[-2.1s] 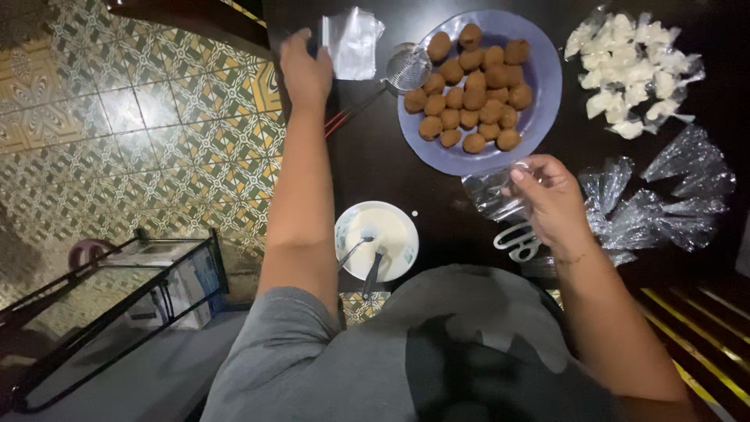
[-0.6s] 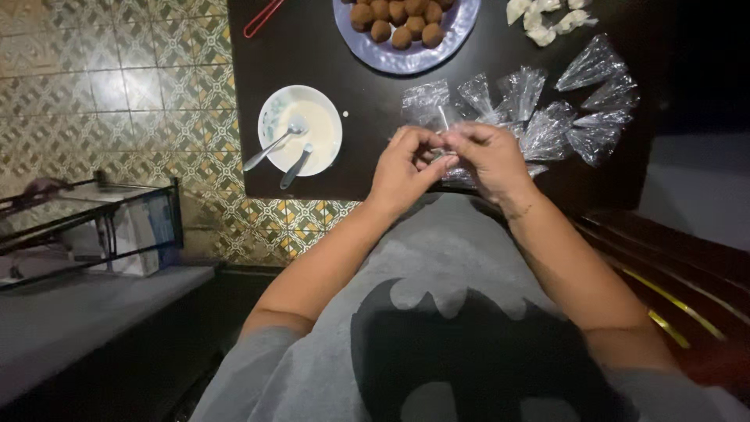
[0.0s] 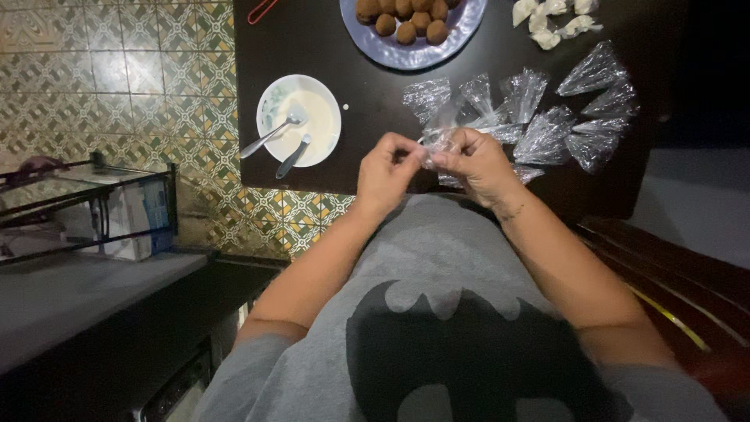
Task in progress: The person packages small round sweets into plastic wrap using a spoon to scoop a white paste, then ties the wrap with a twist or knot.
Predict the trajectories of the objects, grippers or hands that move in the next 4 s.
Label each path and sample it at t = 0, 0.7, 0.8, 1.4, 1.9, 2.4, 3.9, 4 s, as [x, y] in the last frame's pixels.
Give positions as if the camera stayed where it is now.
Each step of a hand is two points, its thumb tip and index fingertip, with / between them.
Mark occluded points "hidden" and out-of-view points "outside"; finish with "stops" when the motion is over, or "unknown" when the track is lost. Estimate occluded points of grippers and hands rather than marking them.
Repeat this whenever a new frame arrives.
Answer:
small clear plastic bag: [436, 136] [422, 154] [418, 160] [416, 165] [419, 158] [427, 152] [444, 157] [444, 154]
gray-handled spoon: [293, 157] [293, 157] [293, 157] [293, 157] [293, 157] [293, 157] [321, 157] [323, 152]
left hand: [422, 154]/[416, 150] [412, 163]/[406, 152] [404, 158]/[403, 149] [398, 154]/[402, 148] [399, 160]/[405, 150] [424, 164]/[429, 145] [321, 185]/[319, 162] [321, 182]/[320, 165]
right hand: [438, 157]/[444, 155] [432, 155]/[438, 137] [423, 164]/[429, 145] [425, 156]/[424, 143] [441, 137]/[433, 147] [434, 151]/[424, 146] [457, 146]/[447, 144] [456, 145]/[446, 143]

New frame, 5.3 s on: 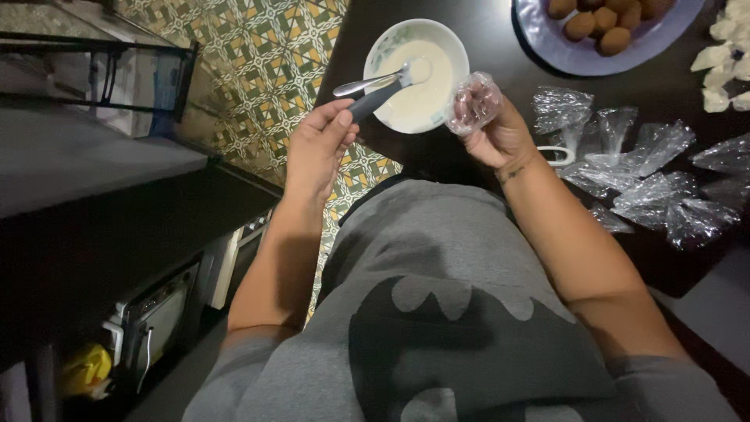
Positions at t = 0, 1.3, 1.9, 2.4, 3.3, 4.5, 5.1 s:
small clear plastic bag: [473, 104] [488, 85] [487, 99] [480, 103] [474, 93] [497, 107] [522, 135]
gray-handled spoon: [377, 97] [460, 116] [386, 90] [387, 102] [442, 118] [396, 109] [455, 84]
left hand: [347, 116]/[351, 104] [410, 144]/[416, 132] [371, 106]/[368, 97] [361, 113]/[364, 108] [403, 146]/[406, 128] [371, 126]/[368, 119] [481, 121]/[495, 128]
right hand: [490, 94]/[475, 89] [513, 80]/[486, 75] [512, 91]/[491, 83] [500, 96]/[483, 92] [486, 89]/[469, 76] [523, 101]/[503, 91] [555, 135]/[531, 116]

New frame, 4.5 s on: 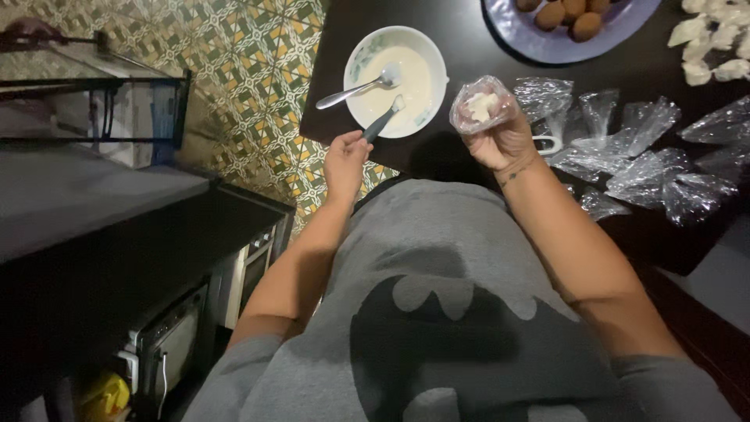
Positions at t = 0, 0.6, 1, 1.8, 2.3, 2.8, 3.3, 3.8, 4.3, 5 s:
small clear plastic bag: [482, 107] [508, 131] [509, 144] [526, 116] [519, 94] [524, 88] [536, 88] [564, 89] [573, 115] [560, 138]
gray-handled spoon: [381, 122] [435, 98] stops
left hand: [363, 138]/[361, 132] [467, 123]/[482, 127] [487, 137]/[490, 131] [515, 137]/[533, 109] [529, 125]/[524, 29] [506, 79]/[502, 32] [548, 36]/[552, 21] [597, 67]/[615, 49] [570, 119]/[595, 91] [531, 124]/[519, 113]
right hand: [505, 98]/[485, 90] [539, 129]/[515, 112] [524, 143]/[527, 128] [524, 122]/[527, 114] [544, 105]/[546, 106] [545, 103]/[551, 108] [554, 101]/[562, 105] [534, 110]/[525, 84] [552, 126]/[523, 120] [574, 155]/[550, 168]

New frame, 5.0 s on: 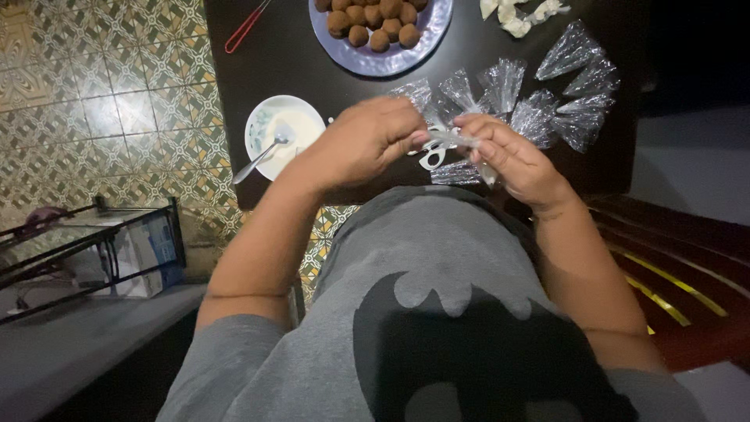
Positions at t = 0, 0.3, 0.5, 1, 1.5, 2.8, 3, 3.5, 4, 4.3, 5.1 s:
small clear plastic bag: [462, 142] [460, 144] [457, 147] [473, 146] [471, 136] [470, 155] [476, 147] [480, 140] [479, 146] [470, 148] [473, 153]
left hand: [426, 141]/[417, 135] [427, 134]/[433, 124] [419, 127]/[423, 118] [448, 154]/[465, 128] [442, 174]/[458, 156] [462, 155]/[462, 136] [461, 157]/[463, 135] [463, 159]/[457, 144] [475, 149]/[465, 134] [474, 141]/[461, 130] [471, 154]/[470, 130]
right hand: [482, 151]/[471, 168] [477, 157]/[465, 170] [474, 161]/[467, 174] [482, 153]/[474, 170] [495, 129]/[483, 132] [470, 169]/[461, 161] [466, 162]/[462, 154] [470, 150]/[479, 135] [483, 133]/[493, 127] [482, 138]/[477, 135] [474, 157]/[479, 152]

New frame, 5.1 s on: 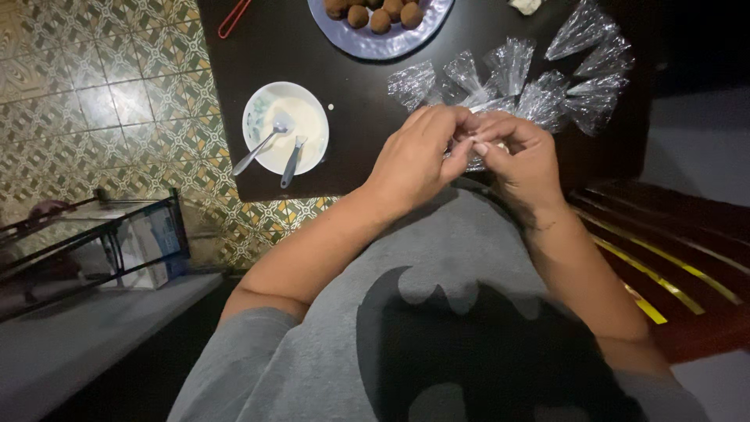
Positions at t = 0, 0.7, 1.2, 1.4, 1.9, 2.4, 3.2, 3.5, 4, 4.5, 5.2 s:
small clear plastic bag: [473, 145] [483, 149] [483, 142] [479, 146] [462, 145] [459, 157] [455, 156] [452, 146] [477, 139] [490, 134] [554, 156]
left hand: [470, 147]/[467, 122] [470, 153]/[473, 130] [465, 140]/[459, 130] [455, 141]/[452, 146] [463, 154]/[446, 137] [449, 134]/[444, 130] [419, 104]/[408, 103] [455, 129]/[445, 127] [458, 62]/[448, 64] [504, 78]/[473, 84] [429, 145]/[418, 131]
right hand: [476, 148]/[480, 143] [491, 147]/[509, 133] [476, 142]/[479, 131] [467, 147]/[468, 135] [454, 146]/[463, 136] [460, 157]/[459, 156] [462, 180]/[466, 185] [462, 173]/[449, 155] [486, 151]/[478, 178] [494, 148]/[475, 166] [603, 124]/[597, 149]

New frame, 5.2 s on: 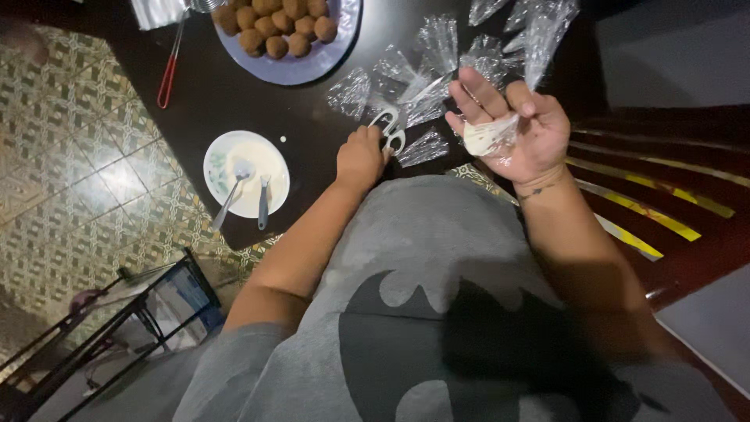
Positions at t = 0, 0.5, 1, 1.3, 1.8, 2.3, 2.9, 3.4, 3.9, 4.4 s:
small clear plastic bag: [495, 134] [480, 94] [478, 85] [486, 82] [471, 89] [470, 102] [481, 51] outside hidden hidden
white-handled scissors: [400, 117] [399, 113] [401, 128] [403, 127] [429, 124] [431, 121] [404, 112] [406, 125] [400, 127] [418, 130]
left hand: [394, 148]/[379, 137] [384, 136]/[373, 133] [395, 152]/[385, 151] [393, 162]/[393, 148] [418, 158]/[420, 141] [421, 161]/[422, 155] [387, 132]/[381, 125] [397, 149]/[388, 135] [389, 128]/[378, 122] [204, 24]/[196, 21]
right hand: [532, 90]/[532, 116] [480, 99]/[471, 100] [479, 85]/[482, 81] [491, 72]/[493, 70] [476, 88]/[475, 85] [466, 92]/[466, 91] [512, 15]/[504, 17] outside outside outside

